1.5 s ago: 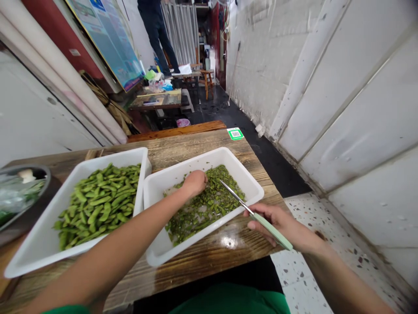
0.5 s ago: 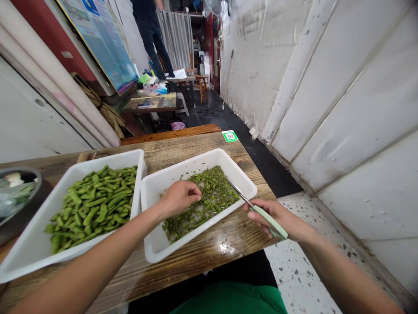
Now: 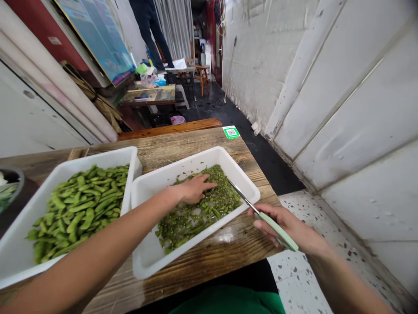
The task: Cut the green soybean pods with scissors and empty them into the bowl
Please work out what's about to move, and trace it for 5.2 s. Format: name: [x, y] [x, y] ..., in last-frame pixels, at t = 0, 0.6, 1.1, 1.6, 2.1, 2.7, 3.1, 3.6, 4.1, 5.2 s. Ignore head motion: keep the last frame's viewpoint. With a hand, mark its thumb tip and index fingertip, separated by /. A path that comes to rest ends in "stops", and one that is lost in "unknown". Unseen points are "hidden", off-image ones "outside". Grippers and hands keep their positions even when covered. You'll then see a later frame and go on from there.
scissors with pale green handles: [259, 213] [258, 211] [257, 212] [260, 210] [257, 205] [251, 204] [252, 206] [248, 221] [246, 222] [234, 227]
green soybean pod: hidden hidden hidden hidden hidden [208, 177] [214, 183] [215, 192] [213, 193] [208, 197]
left hand: [200, 193]/[214, 184] [183, 207]/[184, 198] [191, 189]/[187, 193] [199, 193]/[206, 184] [210, 181]/[213, 181] [211, 182]/[213, 182] [218, 192]/[216, 187] [223, 199]/[215, 197] [218, 196]/[216, 198] [209, 196]/[205, 198]
right hand: [254, 224]/[250, 220] [253, 224]/[247, 215] [252, 225]/[246, 214] [253, 222]/[248, 212] [251, 216]/[246, 208] [248, 219]/[243, 208] [248, 225]/[250, 206] [241, 240]/[243, 225] [240, 236]/[243, 233] [223, 238]/[235, 243]

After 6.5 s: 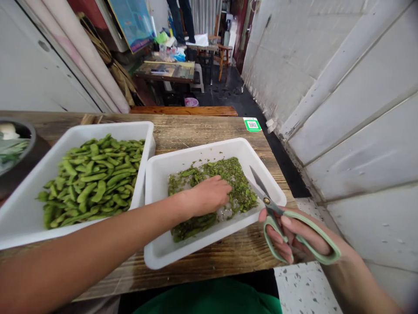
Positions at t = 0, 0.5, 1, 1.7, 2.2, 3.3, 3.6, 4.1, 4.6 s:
scissors with pale green handles: [274, 208] [273, 217] [275, 221] [293, 236] [280, 233] [271, 230] stops
green soybean pod: hidden [237, 181] [241, 193] hidden hidden hidden hidden hidden hidden
green soybean pod: hidden hidden hidden [224, 202] [235, 181] [237, 191] [237, 195] stops
left hand: [224, 202]/[222, 207] [239, 186]/[237, 182] [243, 200]/[240, 194] [225, 200]/[225, 194] [230, 186]/[230, 183] [234, 196]/[236, 198] [234, 201]/[235, 204] stops
right hand: [282, 218]/[262, 221] [266, 232]/[259, 221] [266, 239]/[268, 236] [294, 255]/[277, 245] [278, 247]/[268, 244] [266, 244]/[255, 236] [263, 248]/[263, 244] [265, 245]/[264, 249] [263, 251]/[257, 245]

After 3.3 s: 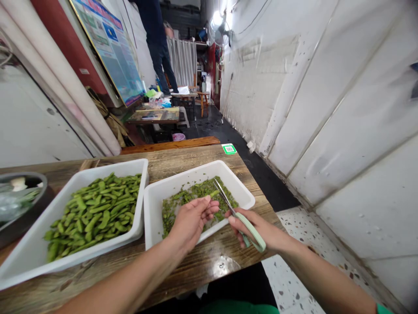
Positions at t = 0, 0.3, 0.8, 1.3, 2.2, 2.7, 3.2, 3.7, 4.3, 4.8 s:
scissors with pale green handles: [235, 215] [235, 214] [235, 216] [234, 216] [241, 219] [238, 211] [241, 213] [243, 216] [240, 216] [243, 218]
left hand: [212, 199]/[214, 201] [212, 202]/[213, 205] [211, 203]/[213, 205] [211, 203]/[214, 205] [113, 202]/[121, 179] [185, 203]/[180, 209] [170, 213]/[174, 214] [179, 206]/[181, 207] [200, 202]/[198, 199] [210, 197]/[208, 193]
right hand: [229, 220]/[229, 224] [228, 223]/[234, 228] [230, 222]/[235, 232] [228, 225]/[230, 230] [235, 227]/[236, 229] [232, 217]/[233, 220] [235, 222]/[233, 221] [236, 224]/[233, 219] [234, 227]/[234, 225] [242, 224]/[238, 231]

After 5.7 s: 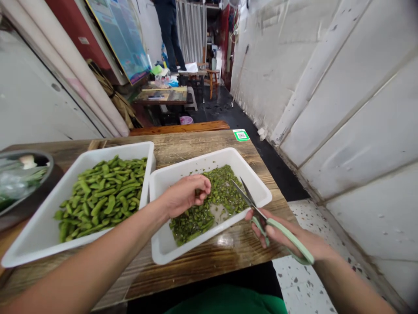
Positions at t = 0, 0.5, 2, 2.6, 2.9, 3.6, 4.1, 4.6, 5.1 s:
scissors with pale green handles: [263, 217] [258, 214] [272, 212] [274, 199] [278, 202] [278, 206] [271, 213] [257, 221] [265, 212]
green soybean pod: hidden hidden hidden hidden hidden hidden [232, 179] [229, 189] hidden
left hand: [208, 192]/[211, 190] [203, 219]/[206, 214] [222, 203]/[227, 202] [239, 191]/[245, 192] [243, 185]/[241, 186] [234, 182]/[234, 181] [231, 179]/[230, 179] [227, 190]/[225, 188] [228, 199]/[228, 201]
right hand: [265, 231]/[250, 223] [258, 224]/[249, 220] [266, 224]/[258, 214] [268, 208]/[260, 198] [272, 210]/[263, 201] [271, 218]/[264, 209] [267, 221]/[261, 219] [250, 234]/[249, 230] [259, 227]/[254, 218]

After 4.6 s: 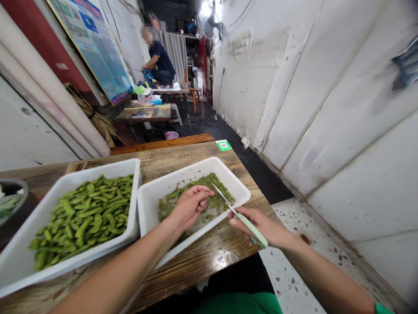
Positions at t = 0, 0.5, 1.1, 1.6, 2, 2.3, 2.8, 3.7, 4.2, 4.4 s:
scissors with pale green handles: [236, 214] [243, 207] [245, 213] [239, 214] [241, 213] [245, 212] [241, 211] [245, 204] [242, 211] [239, 213]
left hand: [211, 193]/[209, 192] [214, 204]/[215, 205] [222, 193]/[218, 194] [218, 194]/[216, 197] [220, 194]/[216, 195] [201, 187]/[199, 187] unknown
right hand: [230, 224]/[231, 223] [237, 219]/[235, 213] [241, 224]/[239, 221] [236, 226]/[234, 222] [236, 224]/[241, 225] [243, 227]/[241, 220] [235, 221]/[232, 211] [239, 214]/[235, 204] [238, 223]/[234, 214] [236, 225]/[232, 213]

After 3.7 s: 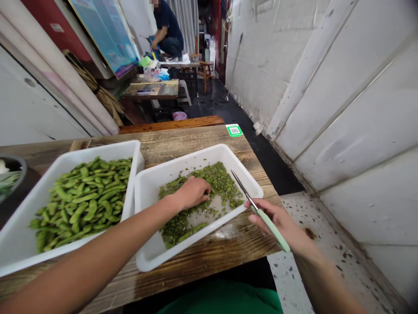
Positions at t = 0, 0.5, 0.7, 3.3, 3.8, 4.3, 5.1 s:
scissors with pale green handles: [257, 208] [252, 218] [248, 219] hidden [222, 244] [215, 245] [259, 276]
green soybean pod: hidden [216, 185] [215, 189] hidden [189, 200] [193, 205] hidden
left hand: [209, 197]/[208, 196] [216, 189]/[216, 184] [216, 192]/[215, 187] unknown
right hand: [248, 221]/[243, 205] [246, 234]/[241, 219] [243, 236]/[239, 217] unknown

